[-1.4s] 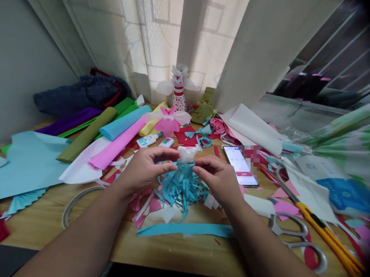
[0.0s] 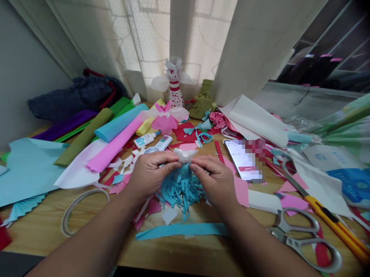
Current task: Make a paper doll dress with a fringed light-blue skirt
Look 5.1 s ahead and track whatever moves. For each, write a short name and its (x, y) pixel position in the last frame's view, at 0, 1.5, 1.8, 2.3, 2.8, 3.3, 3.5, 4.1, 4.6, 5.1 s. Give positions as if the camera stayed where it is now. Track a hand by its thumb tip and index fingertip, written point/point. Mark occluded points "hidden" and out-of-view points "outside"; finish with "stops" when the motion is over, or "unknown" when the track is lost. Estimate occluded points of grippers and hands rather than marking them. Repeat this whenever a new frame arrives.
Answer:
left hand: (181, 165)/(181, 164) (180, 162)/(183, 161) (182, 167)/(187, 163) (182, 165)/(184, 165) (186, 167)/(185, 168) (189, 171)/(186, 169) (187, 170)/(185, 169) (185, 166)/(187, 162) (185, 163)/(183, 164) (185, 167)/(182, 158)
right hand: (193, 165)/(188, 161) (198, 165)/(197, 171) (199, 164)/(197, 169) (204, 163)/(196, 161) (192, 169)/(192, 168) (192, 168)/(194, 174) (192, 168)/(193, 171) (196, 166)/(191, 164) (195, 166)/(190, 163) (196, 166)/(194, 167)

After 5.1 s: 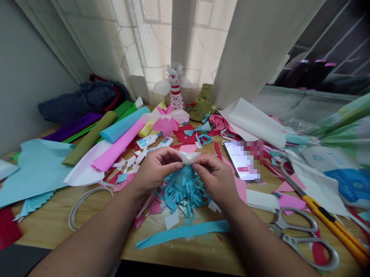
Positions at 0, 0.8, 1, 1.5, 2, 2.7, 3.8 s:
paper dress with white bodice and fringed light-blue skirt: (186, 185) (188, 184) (188, 184) (187, 183) (190, 188) (218, 205) (219, 178)
left hand: (185, 165)/(182, 158) (184, 164)/(183, 160) (185, 164)/(184, 163) (183, 161)/(179, 162) (192, 167)/(192, 156) (211, 159)/(207, 165) (223, 133)/(218, 128)
right hand: (195, 165)/(194, 166) (197, 163)/(197, 166) (197, 164)/(195, 165) (197, 163)/(195, 162) (202, 157)/(204, 160) (227, 157)/(222, 157) (227, 141)/(226, 149)

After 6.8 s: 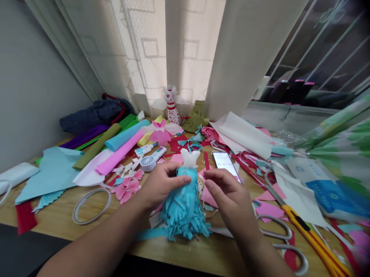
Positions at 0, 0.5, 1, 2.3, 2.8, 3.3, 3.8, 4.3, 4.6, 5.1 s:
paper dress with white bodice and fringed light-blue skirt: (186, 197) (183, 204) (187, 205) (188, 207) (187, 209) (188, 210) (184, 209) (183, 212) (181, 211) (180, 214)
left hand: (194, 179)/(191, 176) (180, 176)/(181, 174) (185, 179)/(185, 177) (192, 184)/(186, 188) (192, 185)/(183, 191) (193, 187)/(187, 190) (189, 181)/(183, 185) (187, 181)/(183, 181) (186, 179)/(181, 183) (181, 179)/(179, 184)
right hand: (207, 181)/(205, 176) (198, 180)/(200, 185) (201, 179)/(203, 185) (205, 183)/(200, 179) (201, 185)/(198, 184) (196, 183)/(199, 190) (200, 180)/(197, 178) (195, 183)/(194, 189) (193, 185)/(193, 191) (193, 183)/(193, 188)

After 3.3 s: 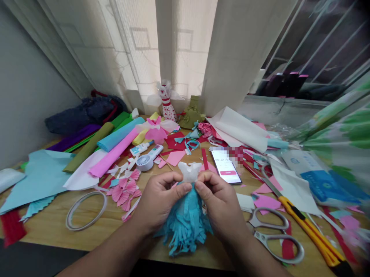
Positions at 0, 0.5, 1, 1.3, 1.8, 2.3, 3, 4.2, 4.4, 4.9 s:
paper dress with white bodice and fringed light-blue skirt: (187, 211) (184, 210) (184, 213) (182, 212) (180, 214) (183, 213) (186, 209) (186, 211) (187, 212) (182, 207)
left hand: (192, 186)/(186, 189) (187, 180)/(182, 185) (185, 180)/(181, 181) (184, 178)/(180, 182) (179, 178)/(177, 184) (184, 180)/(181, 182) (189, 177)/(181, 180) (187, 176)/(184, 177) (191, 179)/(187, 179) (189, 174)/(187, 169)
right hand: (195, 182)/(198, 189) (199, 179)/(195, 176) (194, 182)/(193, 188) (192, 184)/(192, 190) (192, 182)/(192, 187) (195, 180)/(196, 187) (194, 180)/(196, 173) (190, 178)/(192, 180) (193, 177)/(196, 180) (189, 182)/(195, 167)

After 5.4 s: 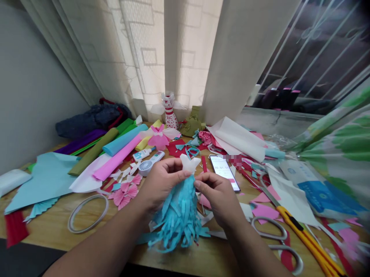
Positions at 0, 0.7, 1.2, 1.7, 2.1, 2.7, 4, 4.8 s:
paper dress with white bodice and fringed light-blue skirt: (181, 203) (181, 192) (187, 159) stops
long light-blue paper strip: (147, 239) (147, 239) (147, 239) (147, 239) (179, 232) (167, 234) (166, 203) (179, 145)
left hand: (194, 174)/(189, 169) (195, 170)/(193, 169) (193, 147)/(191, 144) (179, 154)/(178, 147) (176, 230)/(166, 242) (155, 238)/(159, 228) (190, 204)/(186, 212) (180, 157)/(179, 159)
right hand: (194, 181)/(194, 183) (201, 153)/(200, 157) (236, 167)/(234, 166) (235, 184)/(237, 189) (227, 221)/(223, 219) (237, 237)/(239, 244) (198, 201)/(195, 201) (197, 151)/(197, 152)

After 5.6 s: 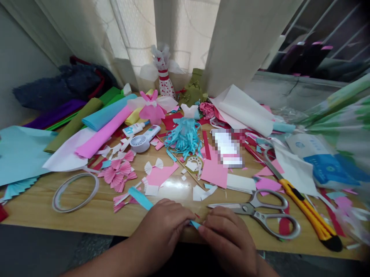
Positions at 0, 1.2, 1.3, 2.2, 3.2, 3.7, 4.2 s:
long light-blue paper strip: (165, 212) (178, 225) (175, 225) (186, 225) (187, 225) (189, 225) (187, 229)
left hand: (188, 220)/(197, 226) (172, 217)/(165, 226) (165, 217)/(157, 226) (195, 221)/(195, 226) (196, 229)/(202, 224) (194, 229)/(197, 224) (180, 228)/(186, 224)
right hand: (208, 234)/(198, 233) (215, 222)/(215, 229) (215, 224)/(214, 230) (215, 225)/(205, 224) (210, 223)/(217, 230) (223, 229)/(215, 225) (228, 236)/(216, 226)

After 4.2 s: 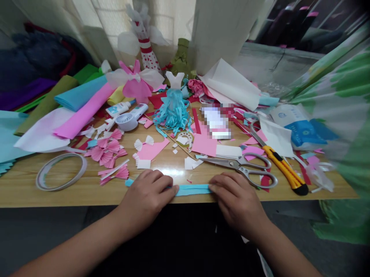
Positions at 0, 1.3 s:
long light-blue paper strip: (178, 190) (145, 194)
left hand: (172, 192)/(178, 189) (102, 196)/(118, 192)
right hand: (215, 192)/(205, 187) (187, 202)/(182, 194)

